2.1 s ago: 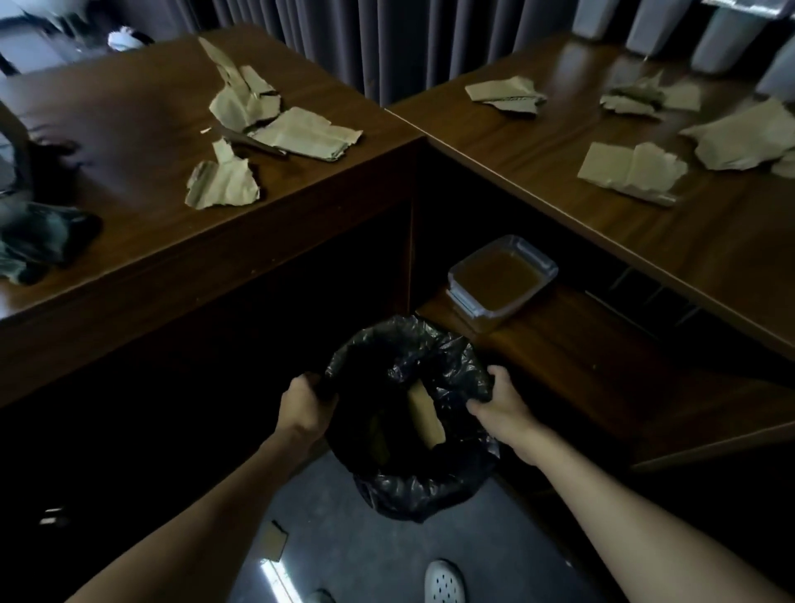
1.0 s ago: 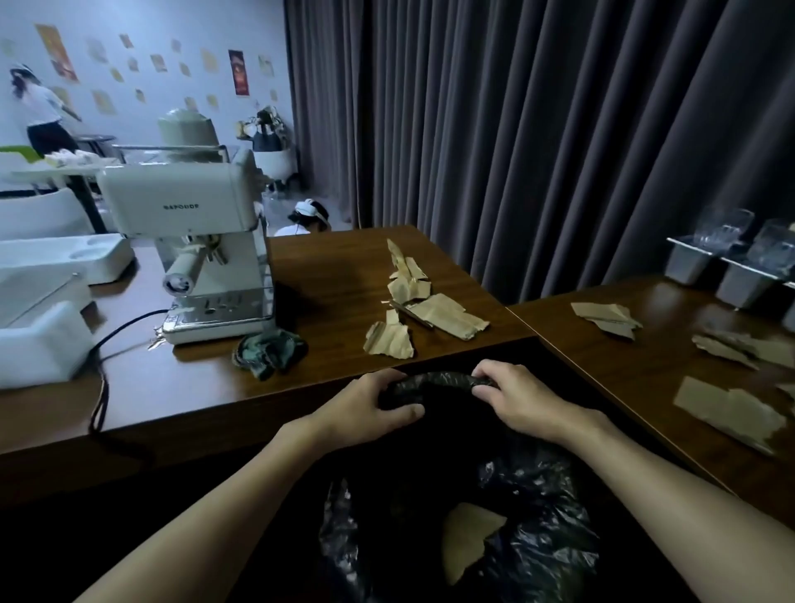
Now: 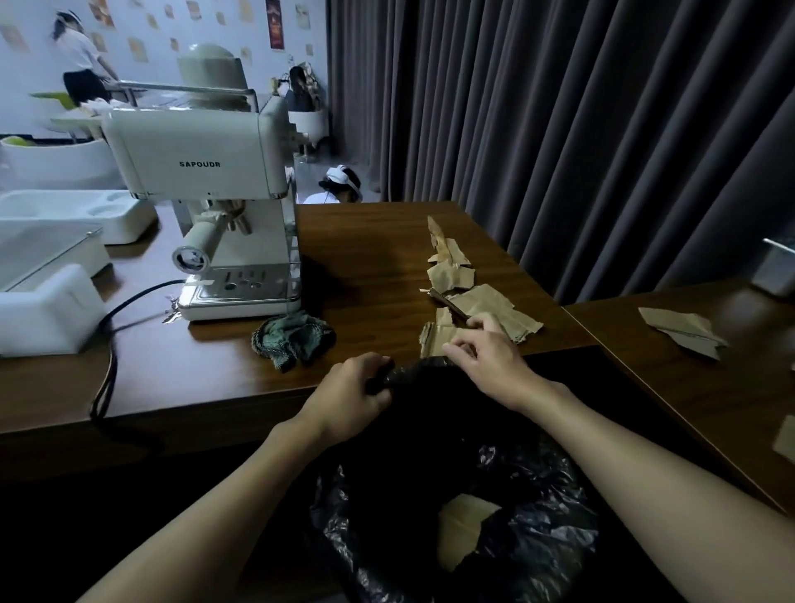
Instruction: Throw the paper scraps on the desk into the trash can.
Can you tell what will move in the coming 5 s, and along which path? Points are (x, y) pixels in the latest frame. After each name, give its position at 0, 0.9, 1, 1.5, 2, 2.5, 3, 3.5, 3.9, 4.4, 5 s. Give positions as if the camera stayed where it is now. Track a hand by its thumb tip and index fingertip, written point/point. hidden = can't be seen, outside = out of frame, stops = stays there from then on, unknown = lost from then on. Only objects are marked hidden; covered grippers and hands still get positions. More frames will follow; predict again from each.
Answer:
trash can with black liner: (453, 491) (487, 473) (491, 468) (487, 457) (491, 459) (487, 464) (493, 458) (495, 459) (491, 458) (489, 471) (497, 453)
creased cardboard scrap with tab: (439, 336) (483, 403) (471, 484) hidden hidden hidden hidden hidden hidden hidden hidden
flat cardboard scrap: (507, 317) (507, 317) (507, 317) (501, 316) (514, 309) (482, 426) (487, 436) (487, 435) (483, 435) (484, 438) (486, 442)
folded rectangular cardboard scrap: (462, 303) (462, 303) (462, 303) (462, 303) (462, 303) (462, 303) (478, 302) (481, 304) (496, 288) (497, 393) hidden
left hand: (389, 389)/(391, 354) (417, 379)/(432, 353) (425, 377)/(441, 351) (428, 368)/(456, 342) (424, 367)/(445, 343) (424, 371)/(446, 345) (424, 368)/(446, 342) stops
right hand: (443, 346)/(449, 357) (489, 347)/(477, 316) (505, 331)/(493, 314) (509, 320)/(505, 322) (537, 309)/(532, 291) (508, 323)/(498, 317) (488, 303)/(477, 317) (485, 330)/(498, 314) (515, 297)/(523, 283) (529, 358)/(505, 346) (463, 299)/(458, 279)

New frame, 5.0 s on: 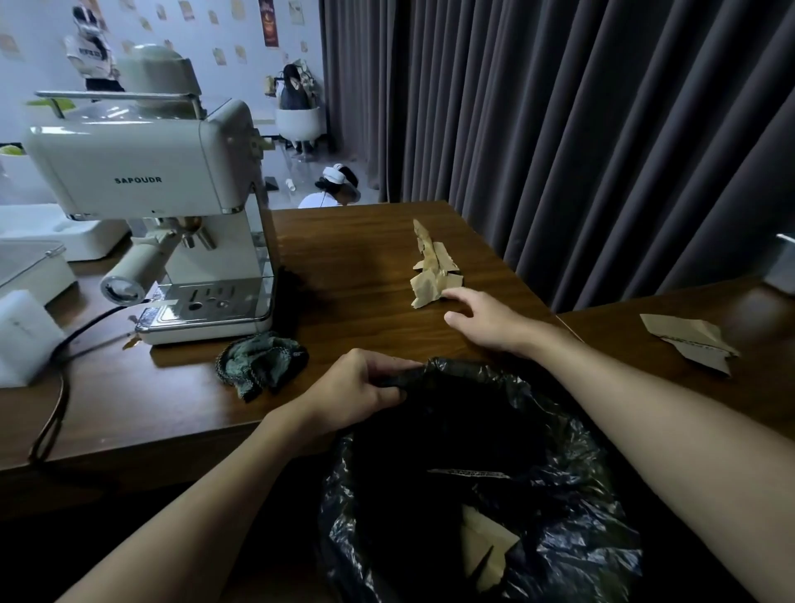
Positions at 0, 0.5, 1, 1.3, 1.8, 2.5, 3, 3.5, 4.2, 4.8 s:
trash can with black liner: (478, 491) (485, 484) (485, 488) (486, 488) (486, 490) (475, 502) (492, 547) outside (636, 564) (599, 530)
ragged taped cardboard scrap: (434, 270) (438, 289) (453, 309) (455, 318) (468, 323) (490, 314) (513, 568) outside (668, 597) (618, 536)
left hand: (400, 393)/(428, 364) (401, 392)/(427, 364) (400, 392)/(421, 364) (401, 393)/(423, 364) (400, 393)/(425, 363) (402, 396)/(430, 369) (431, 410)/(465, 396) (550, 437)/(598, 421) (646, 440)/(701, 432) (619, 414)/(661, 399)
right hand: (445, 313)/(441, 290) (457, 294)/(452, 308) (456, 325)/(466, 314) (453, 325)/(472, 320) (464, 329)/(477, 308) (502, 331)/(512, 330) (521, 521)/(528, 477) (729, 508)/(734, 514) outside outside

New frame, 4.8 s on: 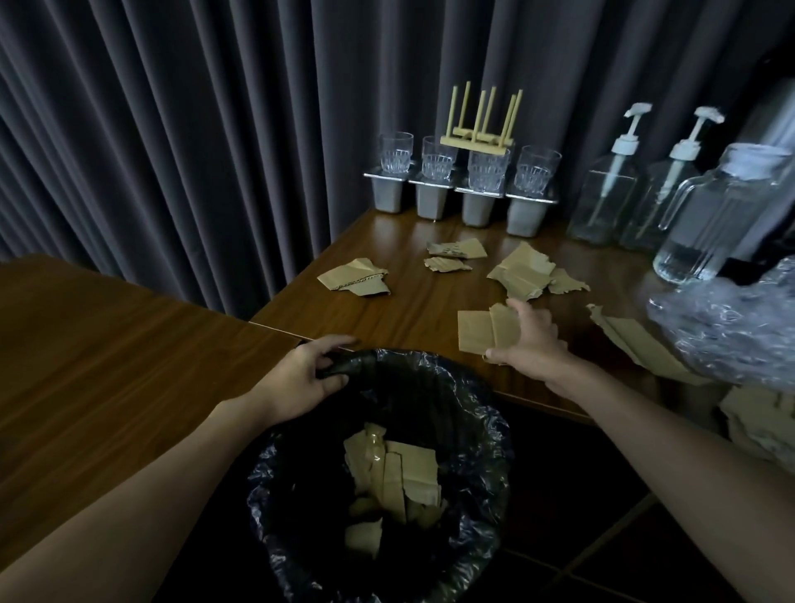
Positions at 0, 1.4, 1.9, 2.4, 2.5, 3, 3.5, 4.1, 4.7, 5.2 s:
trash can with black liner: (380, 479) (381, 477) (384, 466) (381, 461) (379, 461) (381, 464) (381, 470) (394, 474) (390, 464) (396, 473)
ragged taped cardboard scrap: (391, 472) (384, 459) (386, 452) (384, 448) (385, 447) (385, 450) (390, 456) (389, 458) (387, 450) (389, 457)
wide torn cardboard scrap: (489, 331) (395, 499) (381, 490) (377, 486) (376, 486) (376, 488) (383, 496) (396, 484) (389, 476) (395, 485)
layered cardboard scrap: (354, 276) (354, 276) (354, 276) (382, 316) (389, 324) (413, 324) (421, 325) (419, 521) (411, 523) (419, 523)
small narrow cardboard scrap: (447, 265) (447, 265) (447, 265) (447, 265) (447, 265) (447, 265) (447, 265) (447, 265) (436, 281) (441, 304)
left hand: (341, 377)/(358, 343) (343, 373)/(357, 343) (346, 370)/(360, 342) (345, 370)/(361, 344) (345, 369)/(362, 344) (347, 368)/(361, 342) (348, 375)/(361, 344) (364, 374)/(362, 341) (363, 372)/(364, 338) (364, 378)/(363, 339)
right hand: (485, 354)/(507, 299) (425, 318)/(414, 312) (359, 314)/(358, 281) (384, 304)/(402, 316) (386, 313)/(409, 314) (421, 315)/(423, 274) (434, 320)/(424, 304) (443, 314)/(451, 290) (434, 281)/(436, 269) (436, 311)/(443, 282)

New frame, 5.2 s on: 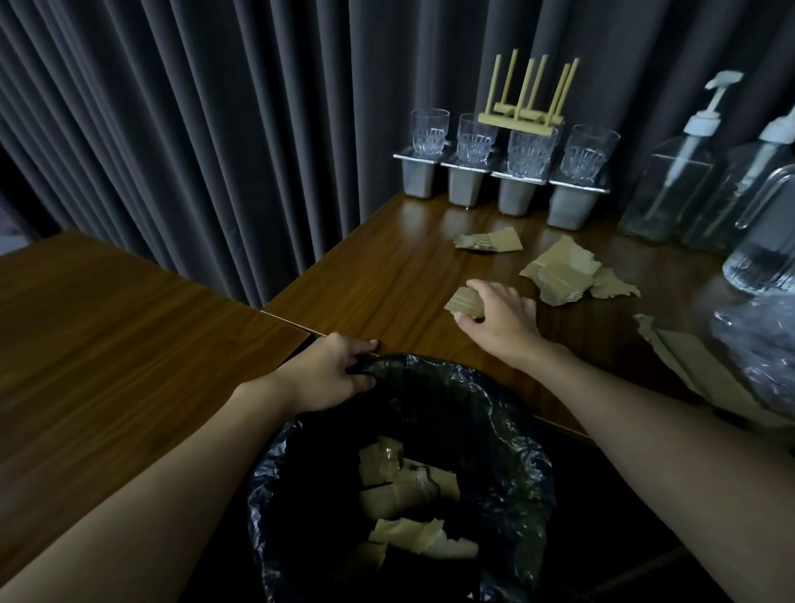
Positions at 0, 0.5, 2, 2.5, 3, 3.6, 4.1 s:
trash can with black liner: (400, 485) (400, 491) (398, 478) (397, 489) (430, 514) (435, 504) (438, 493)
ragged taped cardboard scrap: (394, 466) (393, 468) (391, 459) (392, 466) (418, 483) (427, 474) (427, 471)
wide torn cardboard scrap: (397, 497) (396, 498) (388, 496) (388, 503) (414, 522) (422, 511) (423, 509)
layered cardboard scrap: (422, 538) (421, 539) (416, 542) (419, 545) (451, 569) (455, 557) (456, 557)
small narrow cardboard scrap: (466, 302) (429, 378) hidden hidden hidden hidden hidden
cardboard scrap with exposed corrugation: (489, 240) (489, 240) (428, 283) (463, 318) (475, 396) (505, 509) (507, 511)
left hand: (373, 380)/(376, 337) (373, 378)/(377, 336) (374, 374)/(379, 335) (374, 378)/(378, 336) (400, 394)/(418, 351) (428, 388)/(427, 352) (428, 386)/(428, 348)
right hand: (458, 310)/(469, 278) (441, 392)/(420, 332) (439, 301)/(440, 286) (474, 337)/(488, 311) (507, 391)/(498, 348) (560, 357)/(575, 326) (543, 313)/(558, 286)

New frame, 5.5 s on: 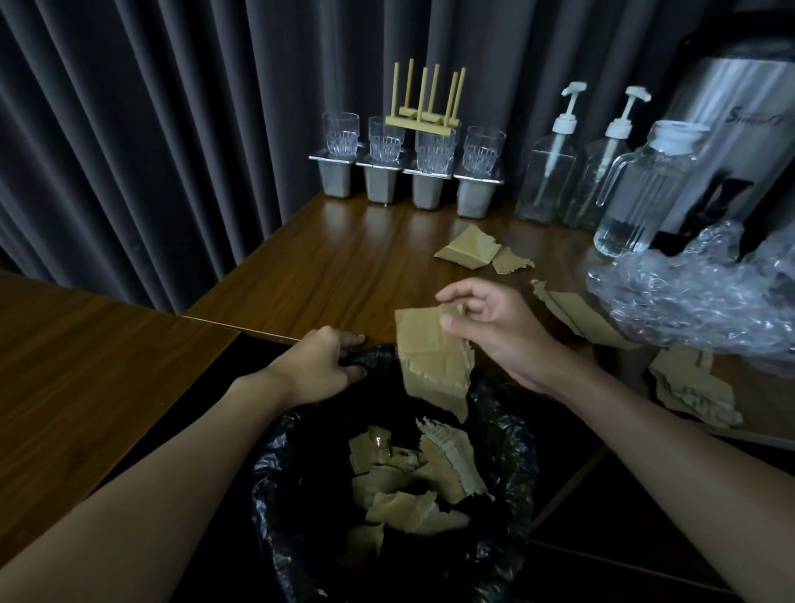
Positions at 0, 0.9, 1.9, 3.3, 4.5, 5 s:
trash can with black liner: (395, 479) (398, 461) (397, 467) (434, 468) (433, 457) (433, 466)
ragged taped cardboard scrap: (376, 451) (377, 446) (375, 446) (408, 449) stops
layered cardboard scrap: (414, 512) (418, 516) (418, 515) (453, 530) (431, 532) (431, 530)
cardboard scrap with exposed corrugation: (452, 460) (454, 461) (452, 461) (509, 465) (500, 471) (499, 471)
large torn cardboard scrap: (435, 357) (392, 499) (389, 497) (438, 514) (420, 513) (420, 512)
angular cardboard scrap: (470, 247) (470, 247) (443, 280) (452, 477) (444, 461) (439, 466)
small jagged cardboard scrap: (511, 261) (511, 261) (511, 261) (511, 261) (474, 269) (465, 294)
left hand: (363, 369)/(361, 332) (364, 371)/(362, 332) (365, 372)/(364, 332) (407, 359)/(397, 355) (407, 355)/(401, 347) (404, 356)/(399, 348)
right hand: (444, 323)/(436, 302) (448, 280)/(469, 247) (442, 283)/(444, 288) (507, 318)/(495, 300) (478, 279)/(485, 271) (472, 296)/(479, 297)

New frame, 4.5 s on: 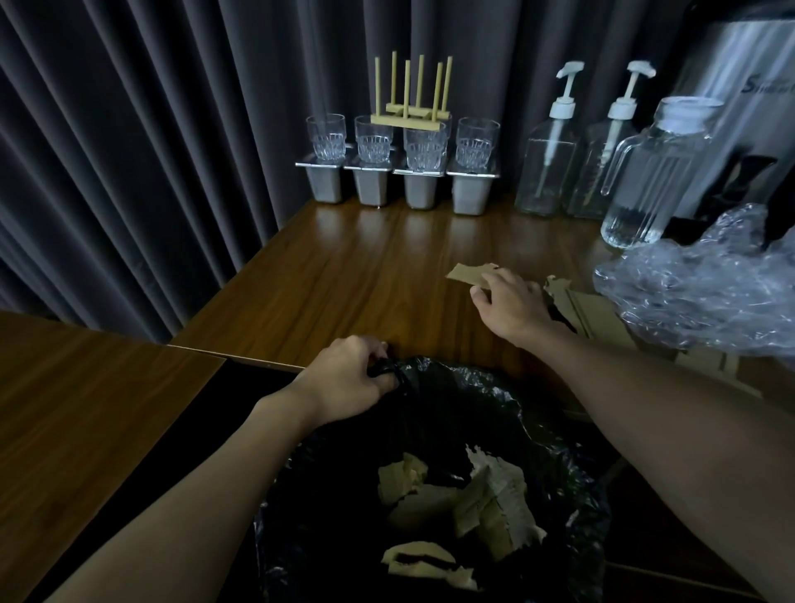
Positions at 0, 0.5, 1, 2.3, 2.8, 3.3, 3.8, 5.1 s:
trash can with black liner: (431, 487) (431, 497) (424, 519) (469, 520) (468, 519) (461, 526) (524, 544) (522, 534)
ragged taped cardboard scrap: (401, 477) (401, 479) (400, 481) (432, 488) (429, 487) (424, 482) (476, 494) (475, 495)
layered cardboard scrap: (430, 573) (430, 571) (431, 567) (484, 592) (483, 589) hidden hidden hidden
cardboard scrap with exposed corrugation: (503, 501) (502, 501) (501, 503) (553, 517) (551, 515) (530, 491) (590, 498) (606, 508)
large torn cardboard scrap: (417, 552) (417, 551) (418, 547) (474, 572) (474, 570) hidden hidden hidden
angular cardboard scrap: (435, 505) (432, 507) (431, 509) (478, 523) (475, 522) hidden hidden hidden
small jagged cardboard scrap: (471, 274) (461, 303) (468, 330) hidden hidden hidden hidden hidden
long cardboard scrap: (591, 316) (591, 316) (591, 316) (527, 339) (566, 322) (490, 530) (549, 543) (554, 543)
notched cardboard scrap: (714, 368) (714, 368) (714, 368) (714, 368) (697, 371) (679, 373) (663, 376) (556, 477)
crumpled clear plastic wrap: (702, 290) (702, 290) (702, 290) (702, 290) (702, 290) (702, 290) (702, 290) (649, 345)
left hand: (399, 377)/(392, 368) (396, 377)/(390, 370) (394, 381)/(384, 377) (438, 384)/(427, 372) (438, 384)/(428, 374) (445, 381)/(433, 377) (491, 389)/(478, 389) (482, 388)/(466, 390)
right hand: (475, 284)/(483, 274) (470, 303)/(477, 304) (476, 317)/(475, 310) (539, 360)/(550, 357) (597, 340)/(596, 334) (626, 363)/(616, 368) (677, 395)/(672, 401) (653, 394)/(650, 374)

